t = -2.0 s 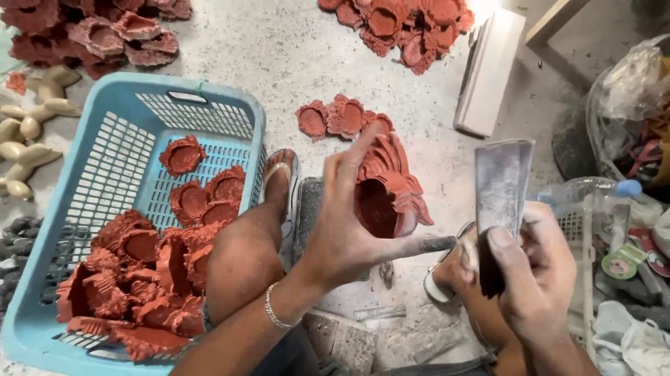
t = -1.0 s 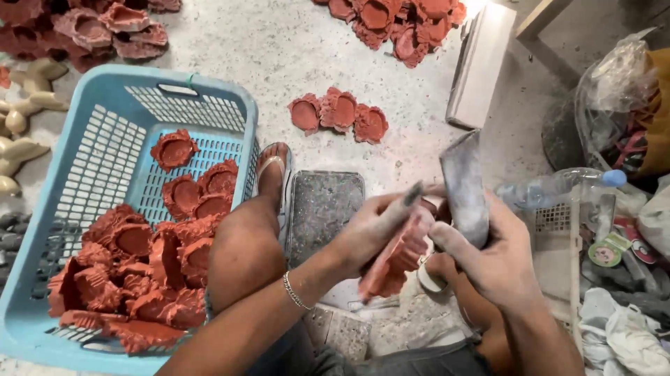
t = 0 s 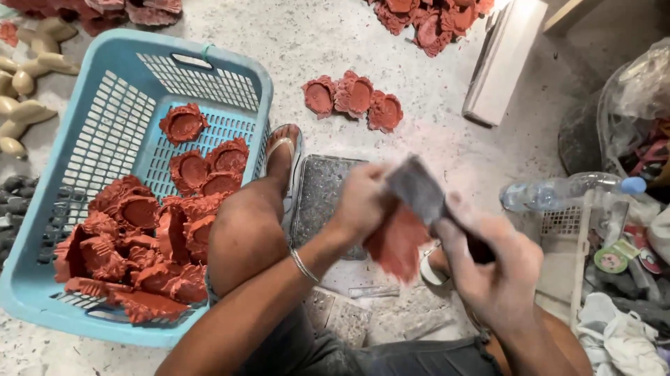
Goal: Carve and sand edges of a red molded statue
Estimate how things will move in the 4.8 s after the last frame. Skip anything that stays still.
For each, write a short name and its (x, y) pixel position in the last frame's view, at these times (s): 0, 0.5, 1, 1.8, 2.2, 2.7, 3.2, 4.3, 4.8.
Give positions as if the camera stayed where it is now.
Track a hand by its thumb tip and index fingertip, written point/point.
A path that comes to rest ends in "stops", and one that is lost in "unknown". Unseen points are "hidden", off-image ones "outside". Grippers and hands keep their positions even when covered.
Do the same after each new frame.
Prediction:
red molded statue: (398, 238) (377, 224) (368, 212) (431, 256) (444, 276) (401, 269) (403, 264) (393, 259) (407, 279)
folded gray sandpaper: (431, 204) (431, 223) (484, 210) (494, 198) (531, 199) (449, 245) (449, 228) (557, 192) (438, 218)
left hand: (406, 168)/(394, 196) (397, 168)/(397, 190) (376, 155)/(386, 177) (441, 179)/(447, 211) (468, 195)/(455, 230) (429, 187)/(412, 225) (423, 196)/(414, 228) (411, 185)/(400, 215) (427, 207)/(410, 235)
right hand: (444, 228)/(459, 206) (434, 247)/(445, 229) (494, 242)/(500, 222) (454, 230)/(448, 217) (472, 234)/(470, 240) (462, 266)/(485, 244) (455, 244)/(472, 227) (561, 215)/(573, 198) (452, 242)/(471, 223)

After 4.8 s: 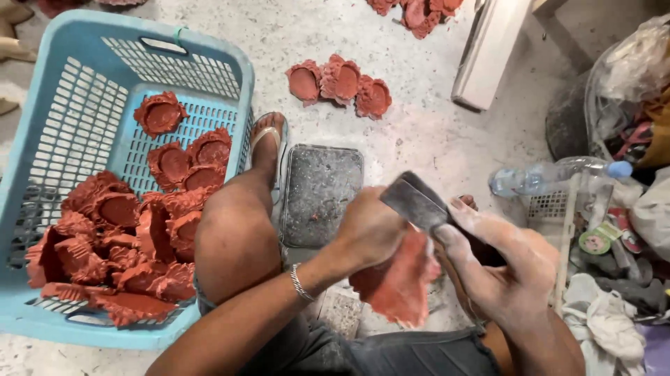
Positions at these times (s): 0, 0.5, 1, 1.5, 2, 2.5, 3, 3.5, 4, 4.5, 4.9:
red molded statue: (399, 275) (389, 268) (386, 281) (380, 268) (391, 277) (382, 250) (372, 256) (374, 254) (379, 250) (382, 232) (382, 232)
folded gray sandpaper: (429, 212) (513, 216) (435, 246) (415, 236) (406, 235) (420, 237) (403, 251) (405, 251) (412, 248) (432, 239) (401, 196)
left hand: (417, 200)/(400, 229) (392, 183)/(391, 220) (409, 203)/(405, 230) (408, 197)/(389, 222) (420, 210)/(409, 231) (399, 177)/(390, 191) (390, 173)/(393, 209) (393, 180)/(400, 214) (391, 174)/(396, 215) (376, 145)/(383, 188) (383, 168)/(378, 173)
right hand: (443, 237)/(463, 217) (525, 233)/(543, 218) (449, 262)/(463, 246) (427, 253)/(448, 247) (433, 253)/(446, 242) (439, 260)/(451, 250) (430, 278)/(430, 252) (432, 281)/(433, 271) (441, 278)/(440, 251) (446, 262)/(456, 223) (418, 234)/(414, 193)

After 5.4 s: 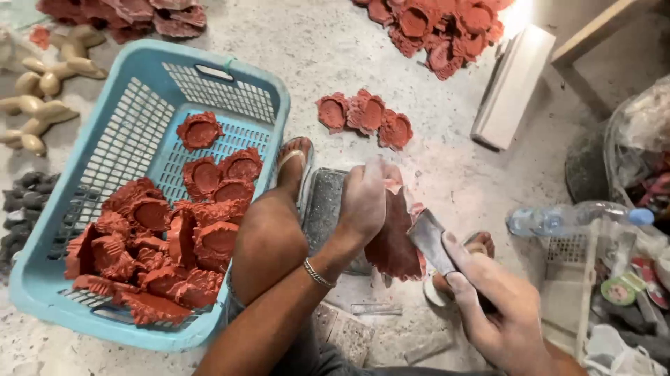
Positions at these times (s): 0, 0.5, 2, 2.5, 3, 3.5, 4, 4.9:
red molded statue: (393, 230) (441, 205) (415, 189) (417, 183) (408, 172) (410, 179) (408, 179) (414, 190)
folded gray sandpaper: (435, 245) (510, 195) (432, 169) (431, 170) (421, 180) (420, 172) (412, 184) (456, 214)
left hand: (380, 161)/(392, 193) (442, 221)/(429, 182) (424, 192)/(415, 191) (425, 190)/(415, 189) (410, 185)/(408, 184) (409, 186)/(405, 184) (423, 181)/(414, 185) (431, 202)/(409, 204)
right hand: (456, 275)/(451, 236) (468, 225)/(491, 183) (446, 191)/(439, 157) (436, 193)/(424, 169) (437, 191)/(429, 162) (429, 193)/(422, 166) (426, 200)/(417, 175) (456, 243)/(474, 198)

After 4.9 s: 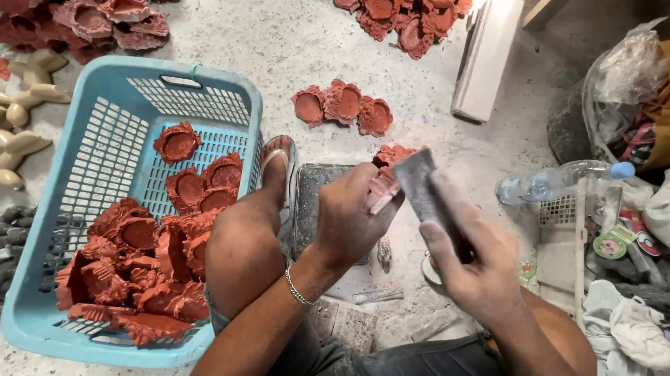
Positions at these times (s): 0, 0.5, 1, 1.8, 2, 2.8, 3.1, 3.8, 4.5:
red molded statue: (385, 178) (380, 175) (392, 172) (390, 181) (395, 176) (392, 169) (399, 173) stops
folded gray sandpaper: (427, 196) (406, 182) (458, 151) (418, 153) (427, 132) (423, 158) (430, 137) stops
left hand: (403, 187)/(382, 192) (386, 186)/(373, 187) (398, 183)/(377, 189) (402, 188)/(387, 185) (404, 189)/(389, 180) (402, 182)/(394, 175) (406, 187)/(394, 180) (400, 181)/(389, 177) (403, 183)/(386, 179)
right hand: (430, 225)/(443, 178) (414, 211)/(408, 170) (454, 176)/(461, 130) (423, 160)/(434, 154) (432, 149)/(443, 143) (427, 160)/(439, 160) (432, 156)/(439, 154) (423, 161)/(434, 162) (434, 152)/(444, 148)

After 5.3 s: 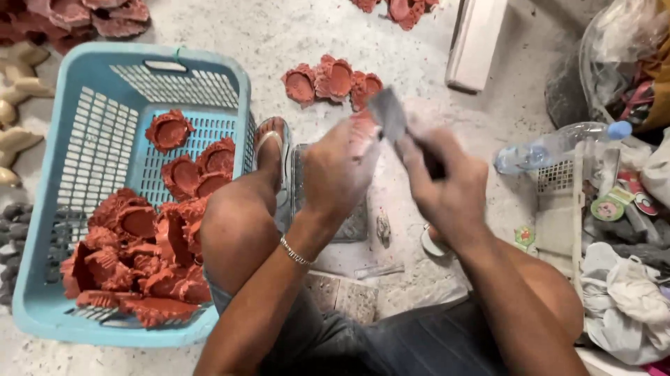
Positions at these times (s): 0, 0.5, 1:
red molded statue: (362, 134) (376, 156) (399, 178)
folded gray sandpaper: (396, 123) (475, 139) (436, 137)
left hand: (375, 145)/(365, 155) (385, 162)/(362, 173) (408, 184)/(388, 183)
right hand: (398, 142)/(405, 140) (479, 162)/(496, 139) (447, 160)/(455, 145)

